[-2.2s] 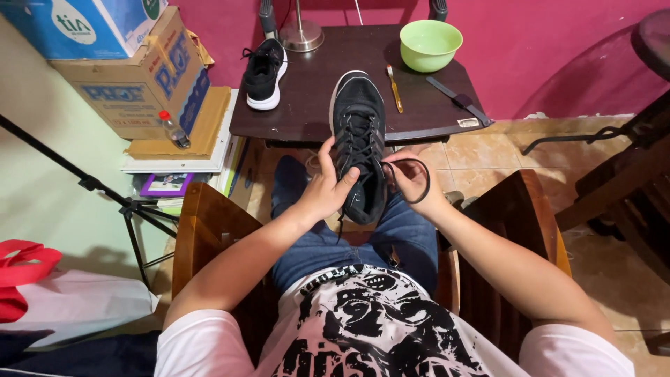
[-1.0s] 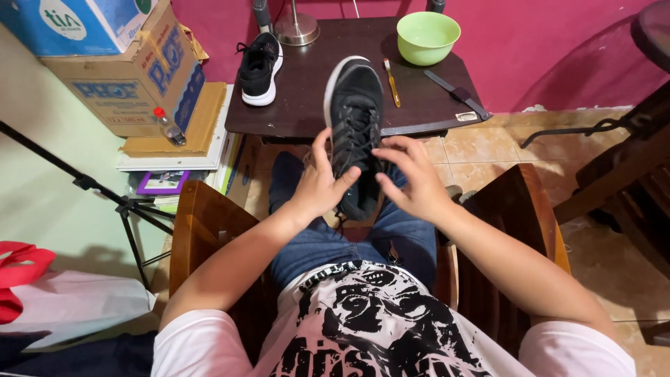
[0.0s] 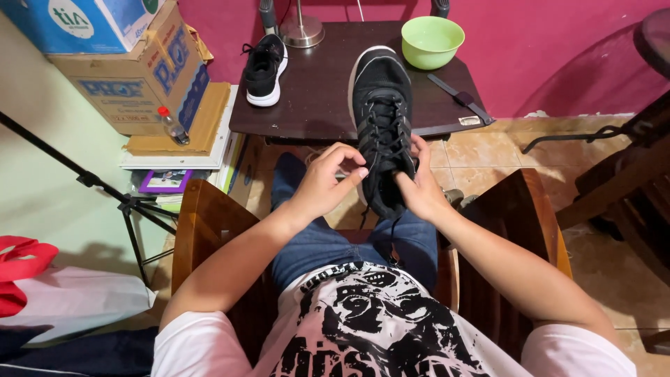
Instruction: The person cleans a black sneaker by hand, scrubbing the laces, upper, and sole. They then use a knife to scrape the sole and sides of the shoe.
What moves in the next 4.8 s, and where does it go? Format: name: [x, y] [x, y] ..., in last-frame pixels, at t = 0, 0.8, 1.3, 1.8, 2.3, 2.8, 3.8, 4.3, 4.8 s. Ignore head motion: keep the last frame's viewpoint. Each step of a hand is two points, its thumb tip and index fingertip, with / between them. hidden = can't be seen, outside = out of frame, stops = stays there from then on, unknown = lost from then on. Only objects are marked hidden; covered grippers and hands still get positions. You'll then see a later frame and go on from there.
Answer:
black sneaker with white sole: [383, 130] [373, 139] [376, 135] [372, 136] [371, 138] [372, 140] [373, 140] [370, 135] [374, 142]
black shoelace: [383, 134] [370, 143] [372, 141] [368, 141] [368, 141] [369, 144] [363, 145] [373, 138] [383, 141]
left hand: [368, 173]/[364, 163] [348, 169]/[345, 167] [353, 167]/[348, 165] [353, 170]/[347, 168] [354, 169]/[349, 166] [361, 171]/[348, 173] [289, 148]/[285, 143] [376, 184]/[341, 135] [368, 183]/[347, 129]
right hand: [393, 171]/[411, 134] [388, 182]/[402, 140] [390, 176]/[403, 135] [387, 177]/[401, 137] [383, 175]/[397, 141] [379, 171]/[396, 144] [382, 169]/[396, 140] [379, 177]/[396, 139] [377, 184]/[395, 148]

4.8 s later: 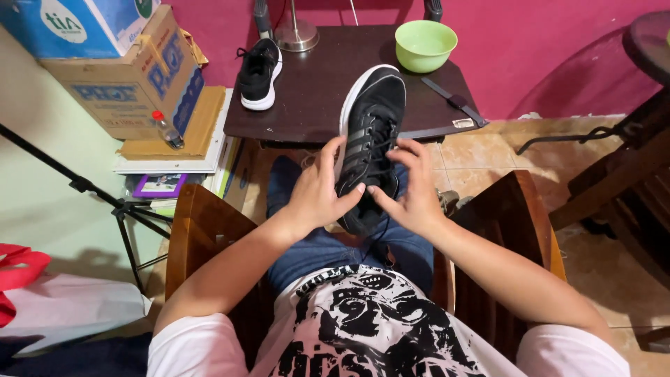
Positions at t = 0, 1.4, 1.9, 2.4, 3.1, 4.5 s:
black sneaker with white sole: [370, 146] [358, 150] [353, 146] [367, 139] [335, 123] [354, 139]
black shoelace: [378, 145] [365, 155] [358, 154] [378, 147] [351, 131] [353, 138]
left hand: [364, 187]/[342, 133] [349, 179]/[335, 136] [345, 175]/[331, 134] [358, 198]/[341, 134] [330, 164]/[305, 116] [353, 170]/[350, 161]
right hand: [372, 188]/[390, 152] [380, 205]/[367, 187] [368, 237]/[379, 233] [368, 199]/[369, 181] [374, 235]/[389, 230] [375, 192]/[390, 152]

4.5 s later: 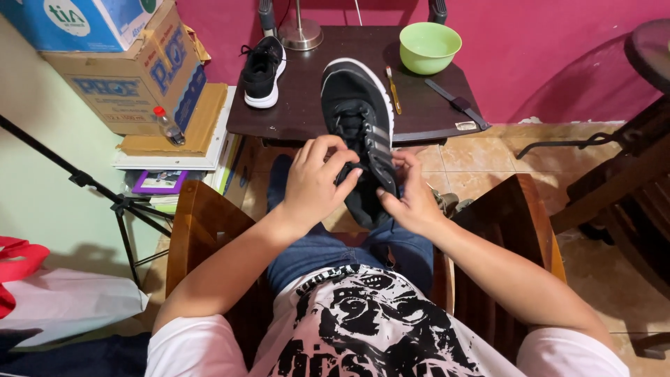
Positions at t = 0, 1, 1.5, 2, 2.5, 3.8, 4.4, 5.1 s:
black sneaker with white sole: [359, 138] [364, 145] [357, 147] [370, 142] [361, 147] [366, 138] [377, 157] [375, 157]
black shoelace: [359, 137] [361, 138] [359, 135] [363, 130] [363, 141] [371, 136] [390, 155] [388, 155]
left hand: [358, 169]/[355, 159] [348, 157]/[345, 159] [366, 180]/[361, 162] [314, 127]/[313, 134] [362, 175]/[358, 154] [364, 189]/[329, 118] [361, 209]/[355, 135] [355, 204]/[351, 133]
right hand: [378, 192]/[394, 152] [385, 186]/[393, 153] [380, 191]/[388, 153] [392, 175]/[399, 142] [384, 190]/[394, 148] [379, 205]/[397, 150] [384, 182]/[385, 177] [371, 211]/[376, 206]

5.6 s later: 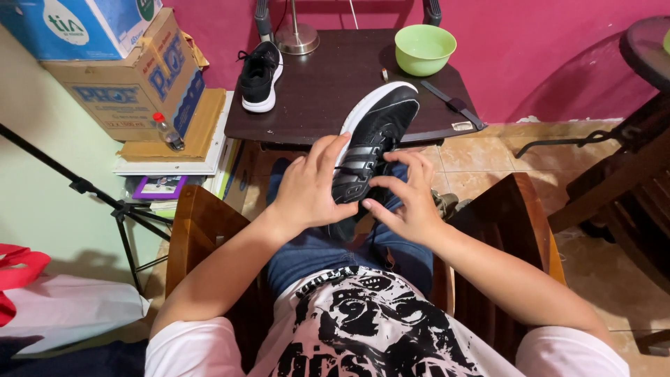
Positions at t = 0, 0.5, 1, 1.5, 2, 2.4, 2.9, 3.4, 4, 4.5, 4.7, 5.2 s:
black sneaker with white sole: [368, 155] [365, 153] [372, 160] [352, 140] [369, 155] [346, 142] [370, 163] [360, 145] [362, 143] [369, 142] [366, 146] [362, 154]
black shoelace: [380, 157] [377, 154] [381, 166] [366, 145] [377, 160] [356, 144] [381, 165] [369, 143] [368, 141] [366, 139] [363, 142] [353, 152]
left hand: [353, 206]/[348, 134] [350, 200]/[341, 129] [358, 208]/[353, 137] [340, 192]/[323, 119] [353, 202]/[337, 130] [334, 180]/[310, 118] [359, 207]/[348, 137] [347, 186]/[326, 125] [346, 187]/[331, 130] [360, 195]/[338, 135] [366, 185]/[365, 160] [333, 158]/[333, 156]
right hand: [364, 200]/[370, 184] [364, 209]/[371, 194] [365, 199]/[372, 193] [367, 214]/[366, 202] [370, 205]/[374, 199] [368, 199]/[368, 185] [362, 203]/[368, 196] [384, 181]/[383, 167] [371, 193]/[389, 163] [391, 184]/[400, 157] [389, 186]/[399, 159] [388, 186]/[392, 159]

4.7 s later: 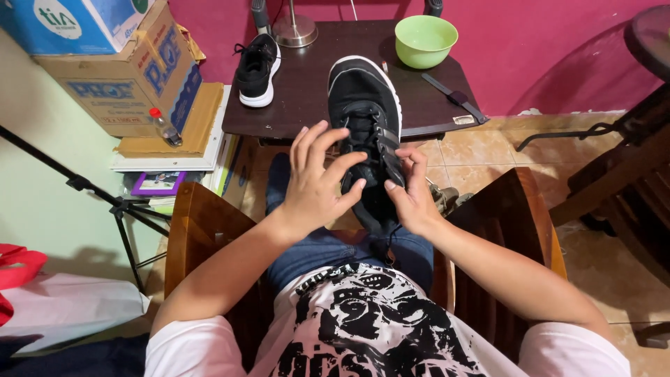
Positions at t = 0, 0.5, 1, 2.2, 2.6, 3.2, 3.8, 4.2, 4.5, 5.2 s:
black sneaker with white sole: [365, 141] [361, 150] [364, 150] [356, 157] [363, 150] [356, 158] [370, 142] [365, 138] [369, 156] [367, 162]
black shoelace: [362, 137] [352, 148] [353, 147] [357, 144] [353, 141] [350, 146] [367, 134] [367, 132] [381, 147] [379, 159]
left hand: [365, 182]/[365, 156] [331, 154]/[331, 153] [313, 142]/[312, 150] [351, 162]/[342, 166] [301, 131]/[295, 113] [325, 159]/[320, 164] [351, 172]/[316, 112] [367, 193]/[326, 113] [356, 200]/[345, 124] [357, 198]/[350, 129]
right hand: [389, 182]/[399, 155] [387, 182]/[392, 154] [391, 175]/[396, 151] [384, 186]/[388, 159] [389, 179]/[395, 154] [386, 185]/[390, 158] [399, 176]/[405, 150] [382, 196]/[397, 161] [385, 176]/[389, 156] [379, 180]/[385, 170]

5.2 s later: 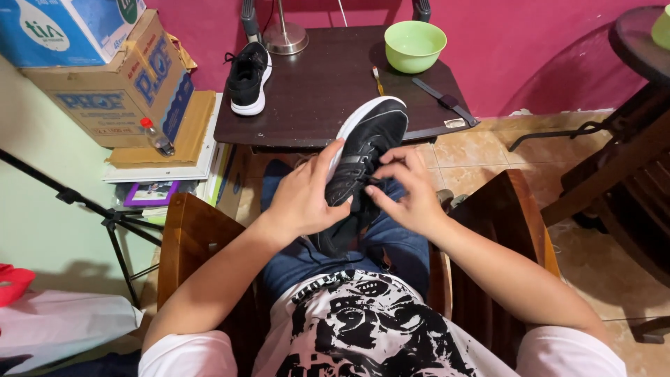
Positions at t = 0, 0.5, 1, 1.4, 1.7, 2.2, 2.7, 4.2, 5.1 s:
black sneaker with white sole: [358, 171] [357, 166] [348, 158] [360, 172] [348, 153] [354, 161] [349, 159] [358, 150] [351, 172]
black shoelace: [370, 168] [370, 168] [372, 159] [375, 168] [371, 157] [369, 158] [374, 161] [358, 136] [336, 158]
left hand: [349, 206]/[340, 139] [344, 209]/[335, 138] [334, 191]/[319, 128] [350, 213]/[340, 145] [333, 191]/[319, 129] [342, 202]/[328, 133] [336, 195]/[320, 127] [350, 194]/[327, 137] [310, 158]/[300, 165]
right hand: [370, 188]/[375, 178] [372, 188]/[376, 185] [415, 154]/[415, 162] [366, 189]/[372, 182] [415, 157]/[412, 167] [374, 182]/[377, 165] [402, 161]/[408, 171] [377, 197]/[391, 143] [384, 203]/[380, 152]

